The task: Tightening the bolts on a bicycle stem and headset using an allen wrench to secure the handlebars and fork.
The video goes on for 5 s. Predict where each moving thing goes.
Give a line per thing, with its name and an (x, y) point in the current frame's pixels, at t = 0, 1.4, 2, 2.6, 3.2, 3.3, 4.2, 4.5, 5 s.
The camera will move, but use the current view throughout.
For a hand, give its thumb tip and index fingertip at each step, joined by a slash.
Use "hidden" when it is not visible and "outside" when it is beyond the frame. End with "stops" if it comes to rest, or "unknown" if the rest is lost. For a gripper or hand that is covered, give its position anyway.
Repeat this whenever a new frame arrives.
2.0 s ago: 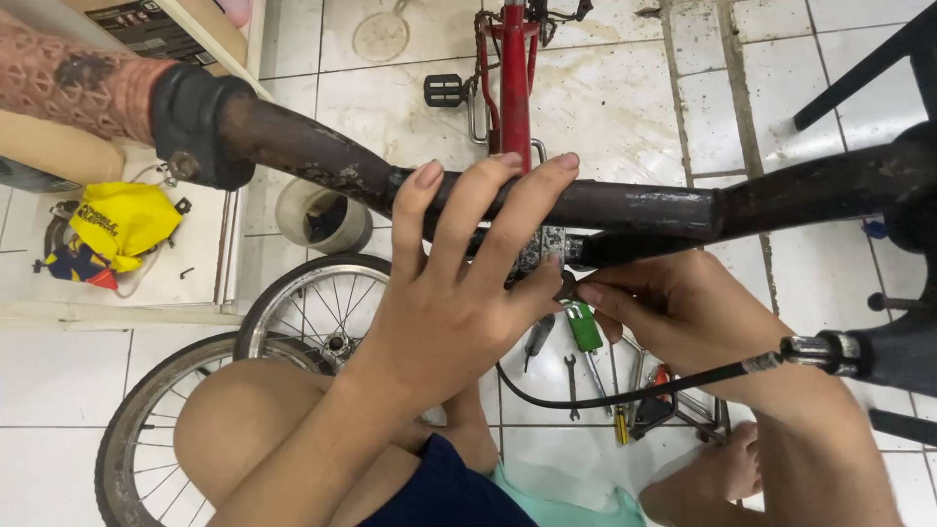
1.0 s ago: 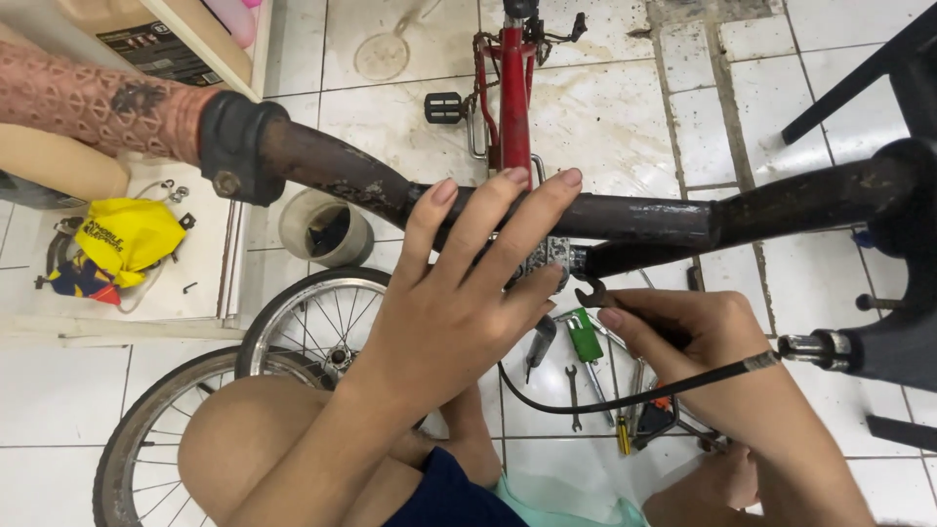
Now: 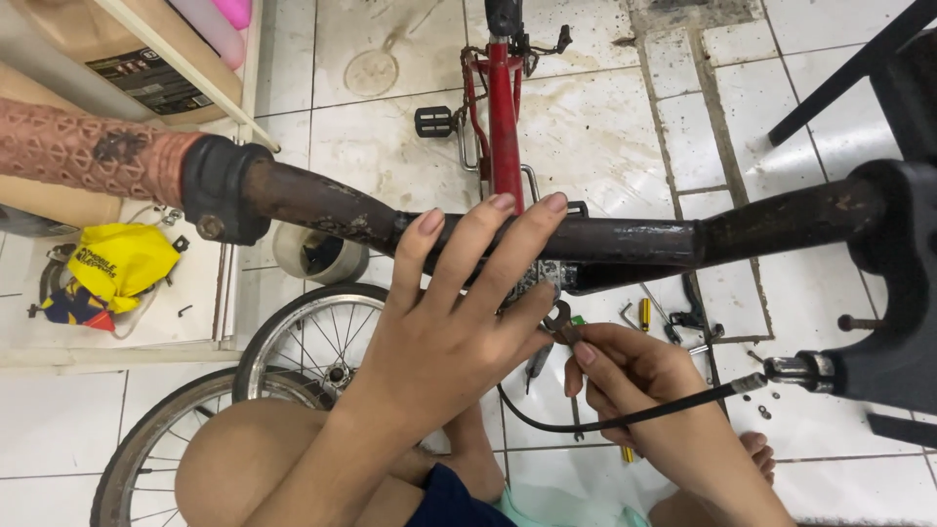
red bicycle frame with black handlebar: (520, 237) (523, 238) (525, 237) (524, 236) (513, 238) (510, 240) (498, 243) (514, 240) (516, 234)
dark open-ended wrench: (597, 366) (605, 328) (622, 357) (566, 397) (546, 399) (545, 403) (567, 396) (547, 396) (609, 364)
left hand: (544, 279)/(523, 299) (574, 281)/(527, 307) (546, 286)/(527, 300) (547, 284)/(534, 295) (548, 281)/(532, 286) (552, 283)/(527, 287) (506, 306)/(529, 317) (527, 307)/(536, 308) (529, 293)/(531, 302)
right hand: (581, 348)/(554, 345) (571, 320)/(582, 366) (598, 357)/(578, 308) (560, 371)/(548, 354) (539, 358)/(535, 358) (540, 358)/(535, 358) (553, 350)/(537, 346) (538, 353)/(549, 369) (571, 328)/(575, 337)

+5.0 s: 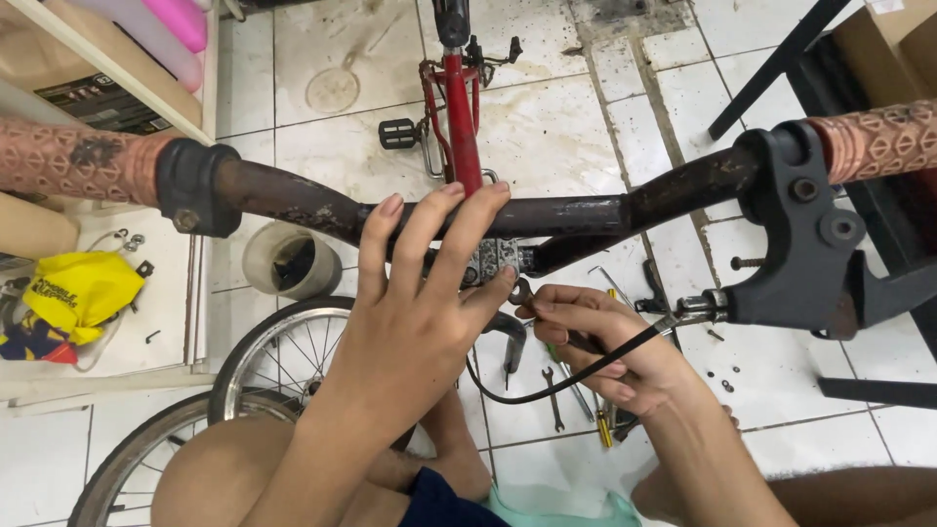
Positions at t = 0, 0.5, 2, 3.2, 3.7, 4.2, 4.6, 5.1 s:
red bicycle frame with black handlebar: (477, 217) (488, 217) (510, 227) (556, 229) (457, 223) (400, 219) (439, 226) (414, 227)
dark open-ended wrench: (574, 335) (584, 306) (604, 342) hidden (653, 376) (643, 375) (681, 375) (673, 379)
left hand: (493, 269)/(496, 277) (493, 265)/(509, 271) (542, 277)/(540, 244) (550, 318)/(562, 280) unknown
right hand: (537, 306)/(542, 314) (548, 293)/(564, 302) (592, 314)/(591, 330) (652, 375)/(663, 366) (622, 387)/(635, 384) (613, 392)/(619, 391) (674, 377)/(697, 368) (665, 383)/(686, 377)

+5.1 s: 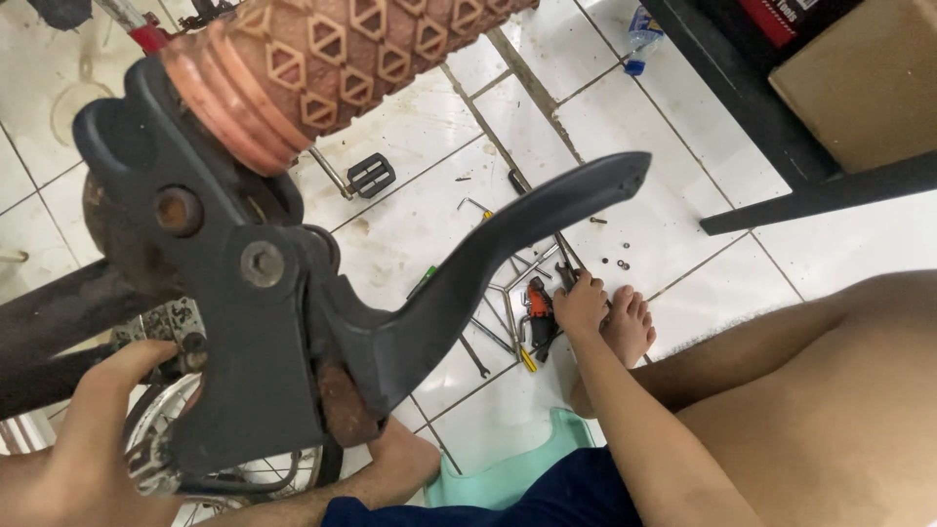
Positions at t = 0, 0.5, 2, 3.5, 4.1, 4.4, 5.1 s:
red bicycle frame with black handlebar: (139, 278) (144, 280) (129, 285) (150, 283) (125, 279) (145, 253) (93, 273)
dark open-ended wrench: (568, 280) (570, 280) hidden hidden (553, 305) stops
left hand: (210, 510)/(170, 334) (210, 479)/(182, 355) (184, 362)/(128, 369) (201, 380)/(108, 382) (123, 401)/(57, 389) (137, 393)/(34, 370) outside/(53, 358)
right hand: (561, 288)/(580, 272) (568, 279)/(581, 278) (496, 257)/(508, 245) (508, 255)/(529, 235) (195, 390)/(210, 277) (222, 323)/(215, 311) (269, 322)/(305, 194)

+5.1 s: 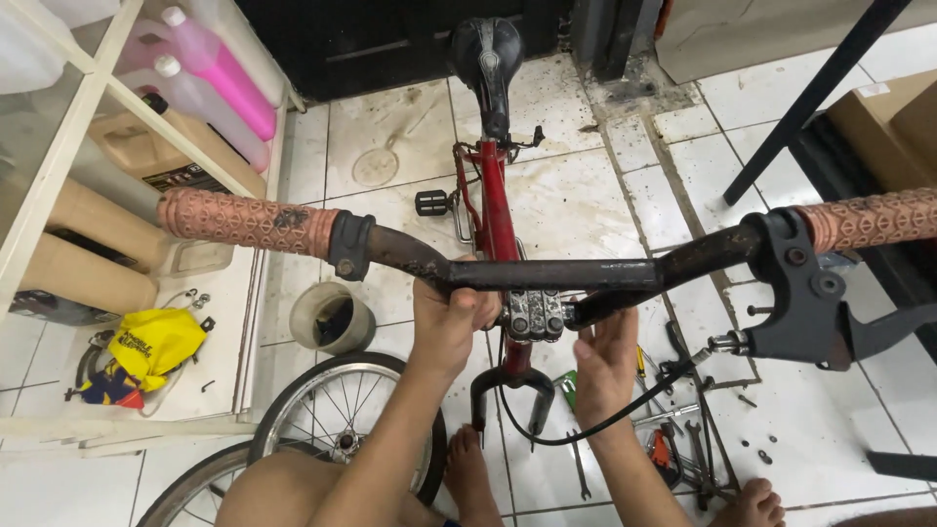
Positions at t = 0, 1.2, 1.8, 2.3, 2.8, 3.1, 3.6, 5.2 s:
red bicycle frame with black handlebar: (515, 274) (513, 267) (509, 270) (509, 265) (506, 269) (485, 279) (504, 275) hidden
left hand: (467, 288)/(478, 307) (501, 276)/(490, 302) (534, 311)/(528, 286) (495, 304)/(512, 261) (434, 255)/(445, 303) (419, 270)/(425, 314) (434, 249)/(455, 295) unknown
right hand: (574, 341)/(614, 277) (641, 256)/(618, 284) (640, 258)/(611, 285) (643, 258)/(615, 287) (626, 264)/(599, 292) (574, 345)/(571, 318) (529, 389)/(540, 371) (740, 420)/(743, 407)

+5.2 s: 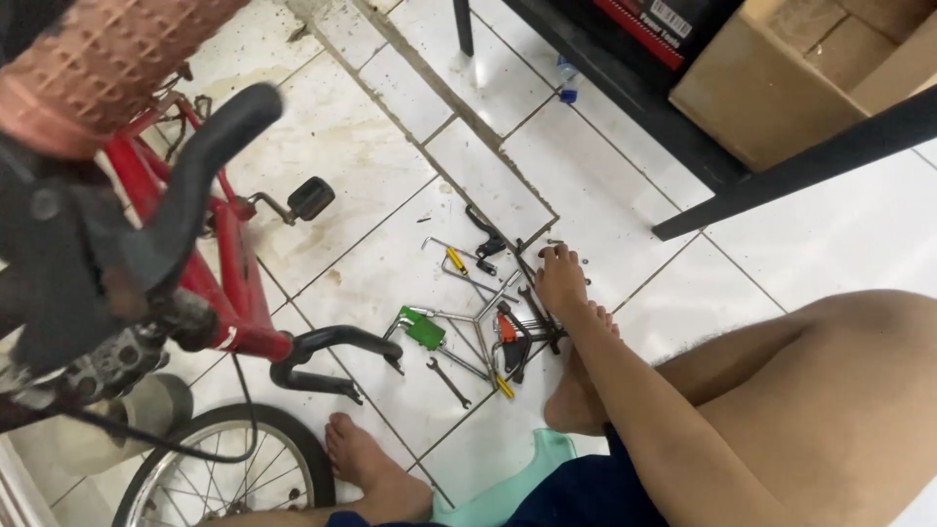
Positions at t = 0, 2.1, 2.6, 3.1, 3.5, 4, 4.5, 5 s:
red bicycle frame with black handlebar: hidden (134, 274) outside outside outside outside outside outside
small dark nut: hidden (576, 244) (405, 272) (152, 395) outside outside outside outside
right hand: (543, 272)/(543, 257) (581, 245)/(576, 248) (408, 268)/(414, 281) (152, 394)/(155, 386) outside outside outside outside

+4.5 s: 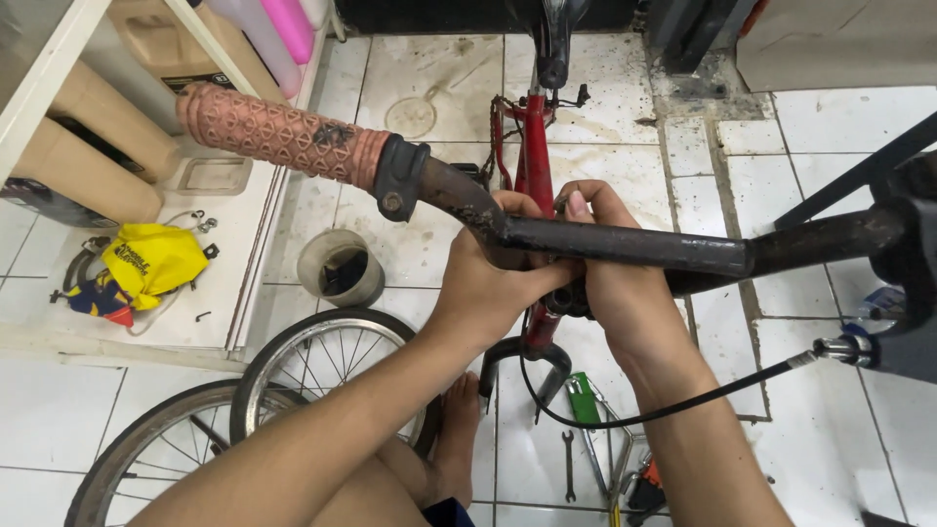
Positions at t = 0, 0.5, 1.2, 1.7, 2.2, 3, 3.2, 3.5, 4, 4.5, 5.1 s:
red bicycle frame with black handlebar: (545, 237) (541, 233) (538, 235) (541, 234) (542, 232) (554, 238) (557, 241) (561, 242) (571, 240) (559, 239) (558, 238)
small dark nut: (554, 229) (556, 204) hidden hidden hidden (536, 324) (537, 309) hidden hidden hidden hidden
left hand: (579, 274)/(559, 246) (578, 268)/(565, 234) (563, 257)/(556, 228) (557, 256)/(558, 240) (550, 252)/(552, 249) (546, 268)/(571, 264) (548, 271)/(574, 264) (559, 263)/(565, 276) (553, 267)/(562, 276) (556, 266)/(557, 276) (552, 270)/(565, 271)
right hand: (583, 193)/(558, 211) (574, 196)/(550, 218) (603, 259)/(593, 246) (605, 282)/(595, 275) (596, 283)/(591, 276) (541, 334)/(535, 336) (545, 313)/(534, 311) (549, 304)/(539, 294) (546, 296)/(545, 285) (543, 302)/(545, 285) (542, 303)/(544, 288)

